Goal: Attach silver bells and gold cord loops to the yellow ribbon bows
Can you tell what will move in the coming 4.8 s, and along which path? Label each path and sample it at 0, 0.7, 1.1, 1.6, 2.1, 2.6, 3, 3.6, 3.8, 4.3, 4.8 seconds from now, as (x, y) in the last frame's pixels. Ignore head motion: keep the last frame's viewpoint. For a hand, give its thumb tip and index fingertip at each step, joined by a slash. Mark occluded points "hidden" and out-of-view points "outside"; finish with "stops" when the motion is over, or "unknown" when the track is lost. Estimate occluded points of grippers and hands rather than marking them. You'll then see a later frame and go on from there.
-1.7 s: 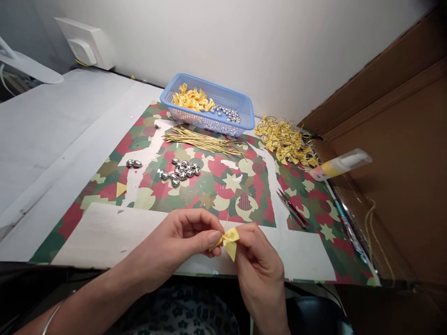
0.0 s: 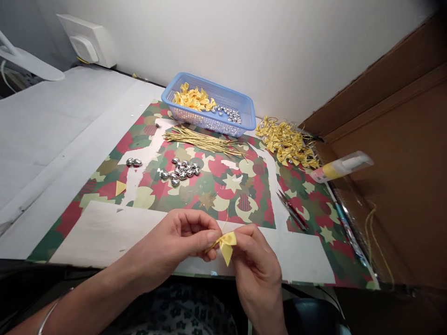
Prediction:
yellow ribbon bow: (226, 243) (228, 246) (227, 246) (227, 244) (222, 228) (220, 224) (210, 222) (193, 217) stops
silver bell: hidden hidden hidden hidden hidden hidden hidden (172, 176) (176, 191) (201, 232) (205, 232)
sewing needle with thread: hidden hidden hidden hidden hidden (237, 264) (228, 243) (219, 221) (219, 221) (207, 223) (208, 224)
left hand: (225, 231)/(221, 243) (226, 235)/(221, 244) (228, 234)/(219, 242) (228, 231)/(221, 240) (219, 219)/(216, 230) (214, 217)/(217, 224) (199, 214)/(207, 222) (173, 185)/(182, 188) (178, 192)/(183, 192) (206, 236)/(204, 224) (209, 235)/(210, 229)
right hand: (234, 241)/(217, 245) (232, 240)/(219, 247) (233, 242)/(218, 247) (229, 240)/(218, 250) (239, 234)/(229, 231) (286, 281)/(270, 313) (266, 243)/(266, 235) (226, 218)/(221, 209) (225, 220)/(222, 210) (218, 225)/(206, 224) (217, 227)/(206, 227)

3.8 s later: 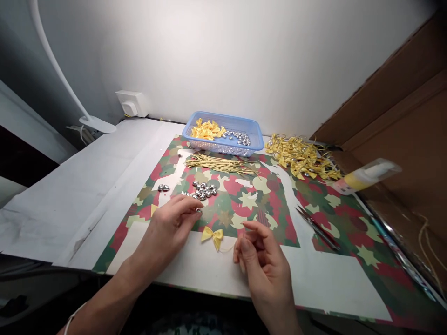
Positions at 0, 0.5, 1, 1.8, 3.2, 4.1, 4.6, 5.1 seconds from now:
yellow ribbon bow: (212, 235) (212, 235) (212, 235) (212, 235) (224, 240) stops
silver bell: (198, 210) (223, 246) (227, 247) (217, 243) (217, 252) stops
sewing needle with thread: (239, 237) (228, 239) (229, 240) (286, 256) hidden hidden hidden hidden
left hand: (201, 211)/(204, 211) (228, 250)/(225, 239) (230, 250)/(231, 244) (214, 243)/(220, 242) (213, 235)/(222, 240) (207, 241)/(218, 249) (205, 245)/(223, 252) (204, 244)/(218, 251)
right hand: (243, 236)/(240, 226) (238, 242)/(227, 240) (237, 243)/(227, 242) (295, 249)/(287, 255) (241, 249)/(227, 245) (241, 257)/(229, 241) (239, 258)/(227, 245) (239, 262)/(228, 244)

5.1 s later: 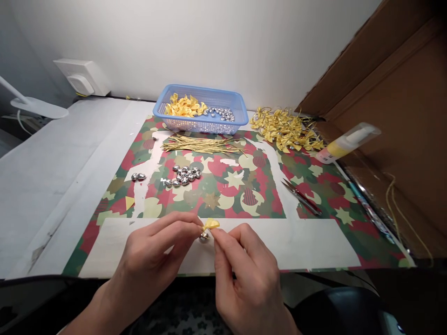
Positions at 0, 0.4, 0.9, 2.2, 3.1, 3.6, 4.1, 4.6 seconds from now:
yellow ribbon bow: (211, 224) (212, 223) (212, 223) (215, 236) (212, 239) (212, 254) (213, 253) (207, 244)
silver bell: (204, 236) (206, 237) hidden hidden hidden (207, 264) (213, 258) hidden
left hand: (187, 231)/(201, 237) (189, 234)/(204, 238) (193, 239)/(208, 243) (192, 239)/(207, 250) (207, 237)/(201, 242) (205, 250)/(201, 254) (213, 256)/(214, 251) (216, 251)/(213, 229)
right hand: (224, 243)/(212, 227) (225, 244)/(211, 231) (225, 240)/(211, 238) (221, 229)/(220, 224) (233, 189)/(240, 198) (259, 195)/(262, 194) (223, 240)/(231, 270) (219, 235)/(228, 265)

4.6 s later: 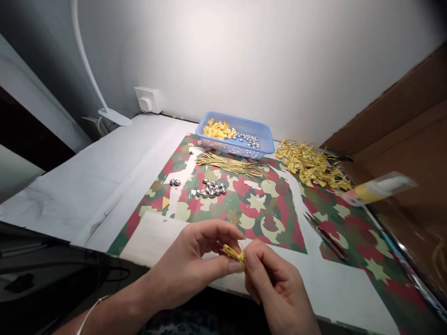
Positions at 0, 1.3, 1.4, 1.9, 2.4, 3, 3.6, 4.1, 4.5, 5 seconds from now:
yellow ribbon bow: (235, 254) (228, 238) (229, 238) (234, 232) stops
gold cord: hidden hidden hidden (246, 197) (255, 258) (262, 271) (254, 262) (246, 258) (247, 255) (240, 261)
left hand: (244, 262)/(243, 241) (212, 160)/(210, 156) (213, 156)/(210, 154) (235, 196)/(236, 195) (246, 277)/(253, 289) (250, 271)/(261, 283) (248, 268)/(254, 274) (234, 256)/(246, 258) (231, 252)/(246, 257) (235, 251)/(242, 259)
right hand: (246, 248)/(249, 282) (242, 242)/(236, 256) (242, 242)/(236, 257) (248, 231)/(245, 237) (266, 236)/(250, 236) (267, 254)/(257, 226) (260, 253)/(254, 223) (255, 254)/(247, 221) (250, 260)/(240, 230) (249, 249)/(240, 255)

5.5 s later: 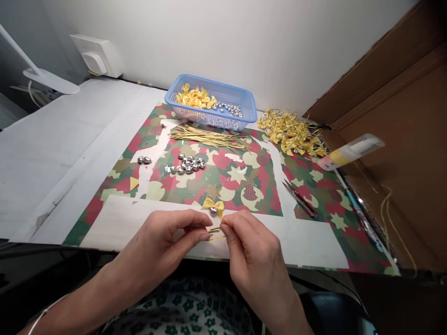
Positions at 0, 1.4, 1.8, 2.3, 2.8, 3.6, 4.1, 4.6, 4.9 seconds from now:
gold cord: (215, 231) (212, 233) (210, 231) (214, 231) (214, 231) (206, 229) (213, 229) (213, 227) (210, 220)
sewing needle with thread: hidden hidden hidden hidden hidden (219, 247) (225, 232) (230, 218) (233, 210)
left hand: (208, 228)/(212, 232) (201, 225)/(212, 239) (204, 233)/(213, 217) (208, 222)/(213, 233) (205, 225)/(212, 235) (196, 216)/(199, 227) (208, 215)/(212, 225) (207, 213)/(211, 224) (204, 206)/(207, 214)
right hand: (231, 224)/(223, 238) (224, 228)/(215, 234) (229, 227)/(218, 232) (226, 230)/(216, 230) (227, 232)/(215, 231) (232, 243)/(226, 253) (254, 208)/(251, 206) (285, 218)/(276, 217) (242, 211)/(232, 209)

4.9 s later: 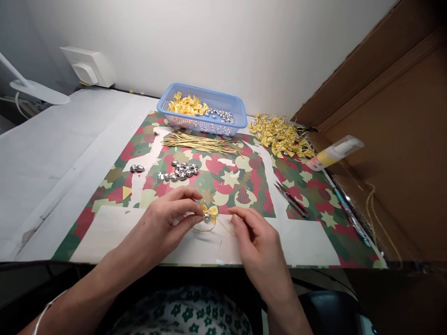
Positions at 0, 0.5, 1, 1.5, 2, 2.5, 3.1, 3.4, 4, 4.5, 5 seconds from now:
yellow ribbon bow: (209, 212) (206, 214) (205, 215) (175, 194) (200, 253) (215, 228) (209, 230) (206, 227) stops
silver bell: (207, 219) (205, 219) (199, 222) (168, 202) (188, 254) (211, 224) hidden hidden hidden hidden hidden
gold cord: (204, 226) (201, 238) (193, 227) (165, 191) (189, 240) (185, 225) (206, 251) (205, 242) (206, 239) stops
sewing needle with thread: (226, 214) (231, 214) (239, 215) (238, 228) hidden hidden hidden hidden hidden hidden hidden
left hand: (198, 213)/(201, 220) (194, 222)/(195, 230) (199, 210)/(198, 217) (173, 201)/(171, 188) (207, 244)/(205, 237) (192, 216)/(187, 220) (206, 234)/(210, 243) (203, 230)/(211, 239) (205, 235)/(211, 225) (199, 229)/(212, 230) (194, 231)/(207, 230)
right hand: (235, 215)/(225, 214) (224, 211)/(219, 221) (246, 227)/(235, 237) (250, 236)/(239, 252) (212, 231)/(206, 227) (225, 225)/(225, 234) (227, 222)/(219, 227) (222, 233)/(212, 231) (220, 226)/(210, 235) (222, 228)/(210, 236) (224, 226)/(211, 230)

